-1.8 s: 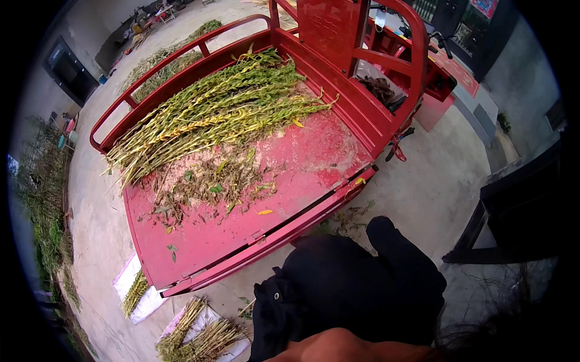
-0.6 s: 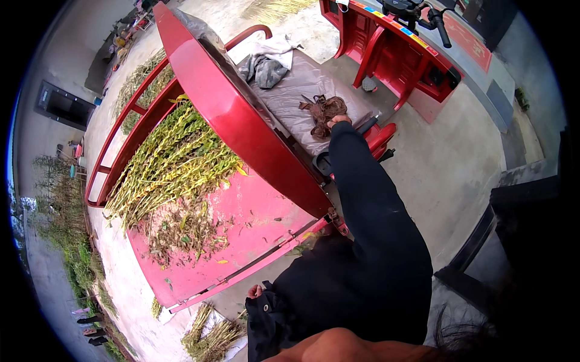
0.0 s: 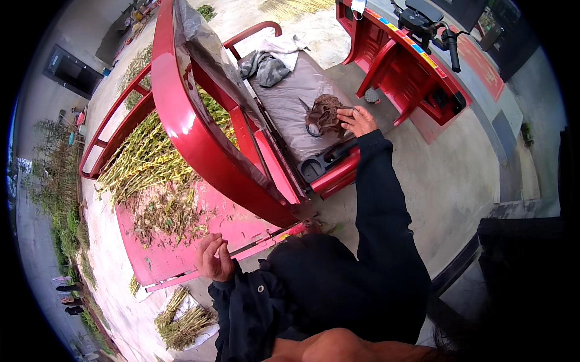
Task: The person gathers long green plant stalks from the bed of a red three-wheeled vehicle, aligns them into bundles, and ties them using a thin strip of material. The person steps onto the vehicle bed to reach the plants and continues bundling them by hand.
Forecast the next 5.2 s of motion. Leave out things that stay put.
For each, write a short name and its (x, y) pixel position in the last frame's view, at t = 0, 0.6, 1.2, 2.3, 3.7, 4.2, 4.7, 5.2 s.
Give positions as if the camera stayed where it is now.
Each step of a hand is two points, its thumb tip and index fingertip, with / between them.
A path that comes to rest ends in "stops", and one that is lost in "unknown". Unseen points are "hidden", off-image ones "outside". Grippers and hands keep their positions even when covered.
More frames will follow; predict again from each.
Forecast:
bundle of brown cloth strips: (326, 114) (329, 149) (339, 182) (314, 122) (263, 149) hidden hidden hidden
single brown cloth strip: hidden hidden hidden outside (213, 330) (181, 308) (165, 289) (157, 291)
left hand: (226, 243)/(222, 240) (332, 184)/(329, 168) (334, 157)/(337, 158) outside (210, 332)/(211, 331) (182, 313)/(184, 313) (167, 290)/(168, 291) (158, 290)/(156, 289)
right hand: (353, 111)/(349, 110) (378, 146)/(373, 151) (340, 163)/(335, 154) (315, 122)/(304, 102) (208, 239)/(199, 221) (173, 213)/(168, 195) (157, 229)/(149, 221) (160, 229)/(155, 226)

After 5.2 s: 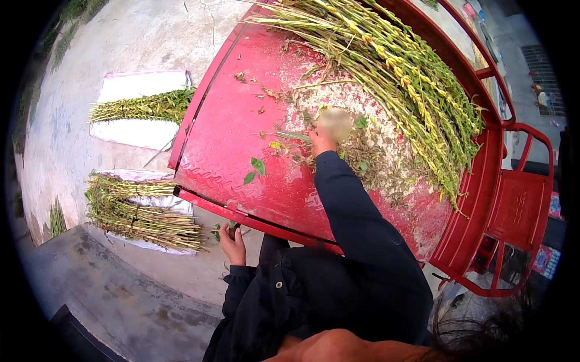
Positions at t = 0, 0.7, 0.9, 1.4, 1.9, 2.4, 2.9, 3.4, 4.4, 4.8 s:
single brown cloth strip: (232, 231) (259, 177) (280, 175) (287, 182) (278, 199) stops
handful of leaf scraps: (297, 141) (326, 169) (328, 171) (355, 189) (326, 187) (382, 196) (372, 263) hidden hidden hidden
small bunch of green leaves: hidden hidden hidden hidden hidden hidden (362, 121) (362, 121) (360, 162) (373, 164)
left hand: (237, 231)/(230, 225) (313, 176)/(312, 159) (330, 182)/(331, 176) (301, 185)/(301, 182) (273, 214)/(274, 213) (272, 210)/(273, 209) (291, 199)/(293, 199) (263, 217)/(264, 216) (281, 210)/(282, 210) (279, 219)/(280, 218)
right hand: (313, 143)/(309, 131) (327, 184)/(346, 161) (331, 186)/(341, 164) (363, 191)/(370, 182) (319, 208)/(312, 189) (390, 207)/(391, 200) (365, 270)/(379, 254) (348, 147)/(350, 140) (354, 168)/(360, 154) (361, 165)/(369, 158)

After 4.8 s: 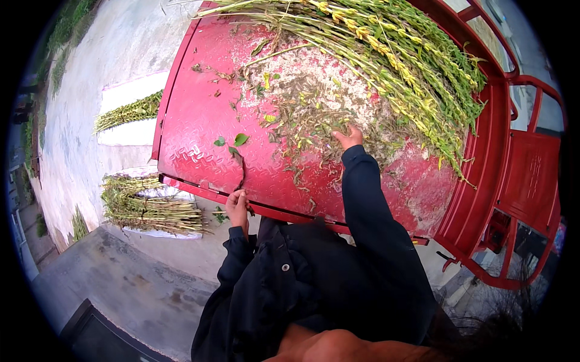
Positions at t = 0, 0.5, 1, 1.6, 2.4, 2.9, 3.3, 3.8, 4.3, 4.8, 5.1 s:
single brown cloth strip: (243, 172) (236, 171) (238, 173) (293, 141) (322, 159) (321, 143) (322, 140) (308, 141) stops
small bunch of green leaves: (341, 130) (238, 142) (355, 181) hidden hidden hidden hidden hidden hidden hidden hidden
long stalk with yellow pods: (367, 36) (367, 36) (367, 36) (367, 36) (367, 36) (367, 36) (367, 36) (340, 27) outside (340, 26) (293, 99)
withered vine with leaves: hidden hidden hidden hidden hidden hidden hidden hidden outside outside (97, 52)
left hand: (242, 193)/(244, 192) (236, 196)/(237, 195) (227, 182)/(229, 181) (322, 129)/(331, 129) (307, 193)/(308, 200) (302, 192)/(301, 194) (303, 199)/(301, 196) (292, 202)/(286, 201) (261, 156)/(255, 153) (97, 70)/(121, 34) (160, 118)/(152, 58)
right hand: (332, 133)/(344, 126) (246, 142)/(243, 132) (359, 186)/(363, 180) (353, 229)/(349, 228) (337, 117)/(332, 117) (335, 103)/(336, 104) (344, 88)/(349, 86) (388, 59)/(390, 52) (431, 45)/(431, 33) (474, 133)/(477, 122) (424, 160)/(424, 151)

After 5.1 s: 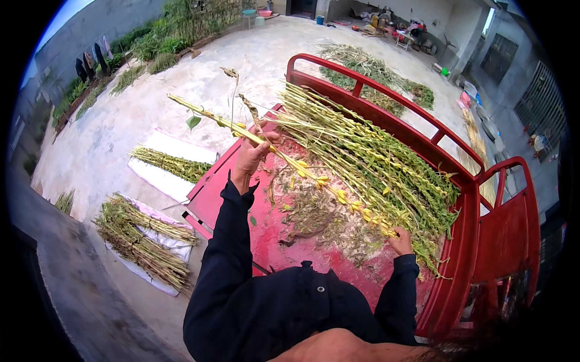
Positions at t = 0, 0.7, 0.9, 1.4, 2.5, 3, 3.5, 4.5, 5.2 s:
long stalk with yellow pods: (313, 176) (317, 187) (315, 194) (322, 197) (322, 204) (313, 213) (316, 209) (309, 225) (310, 230)
withered vine with leaves: (241, 101) (243, 148) (228, 177) (256, 178) (150, 156) (228, 156) (149, 185) (282, 238) (255, 283)
left hand: (269, 143)/(266, 124) (289, 170)/(289, 170) (279, 178)/(275, 176) (259, 153)/(256, 138) (114, 149)/(121, 144) (231, 152)/(229, 154) (130, 173)/(139, 167) (281, 216)/(283, 221) (247, 269)/(248, 278)
right hand: (392, 237)/(391, 230) (326, 207)/(333, 199) (326, 214)/(334, 211) (332, 220)/(338, 217) (340, 228)/(343, 225) (335, 232)/(338, 230) (338, 229)/(339, 226) (330, 236)/(331, 232) (313, 233)/(318, 231)

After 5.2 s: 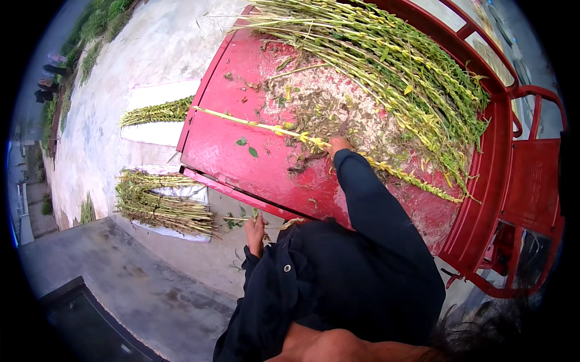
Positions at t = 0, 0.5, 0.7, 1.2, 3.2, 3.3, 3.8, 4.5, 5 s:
single brown cloth strip: (319, 155) (319, 155) (326, 149) (333, 164) (330, 156) stops
long stalk with yellow pods: (322, 145) (345, 153) stops
withered vine with leaves: (272, 226) (271, 215) (253, 214) hidden hidden hidden hidden hidden hidden
pair of green stalks: hidden hidden hidden (384, 91) (359, 45) (355, 48) (361, 101) (380, 156) (333, 168)
left hand: (260, 213)/(263, 223) (262, 209)/(266, 218) (252, 214)/(254, 222) (246, 254)/(242, 256) (297, 123)/(297, 121) (294, 113)/(293, 109) (269, 101)/(281, 93) (200, 153)/(209, 154) (260, 134)/(268, 136)
right hand: (326, 148)/(332, 144) (306, 175)/(305, 168) (304, 183)/(305, 177) (316, 204)/(317, 202) (376, 48)/(376, 48) (379, 55)/(378, 51) (375, 118)/(386, 103) (439, 156)/(433, 133) (386, 186)/(388, 182)

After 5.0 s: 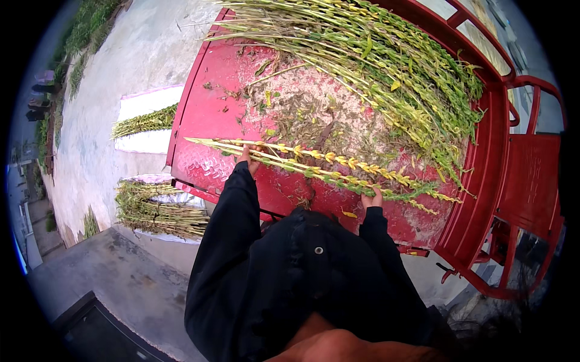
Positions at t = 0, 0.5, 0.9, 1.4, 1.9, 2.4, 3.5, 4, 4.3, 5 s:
large bunch of green stalks: (376, 27) (376, 27) (376, 27) (376, 27) (348, 22) (348, 30) (337, 96) (323, 89) (331, 88) (349, 105)
left hand: (244, 145)/(251, 146) (247, 151)/(250, 150) (255, 152)/(243, 153) (292, 111)/(279, 99) (294, 112)/(283, 100) (295, 111)/(284, 100) (295, 109)/(282, 103) (294, 105)/(286, 102) (290, 121)/(289, 118) (266, 152)/(270, 150)
right hand: (375, 186)/(377, 181) (373, 178)/(370, 179) (365, 185)/(364, 188) (389, 56)/(403, 41) (357, 18)/(372, 15) (354, 30)/(370, 20) (332, 94)/(348, 78) (334, 93)/(347, 78) (348, 94)/(352, 80) (362, 150)/(368, 145)

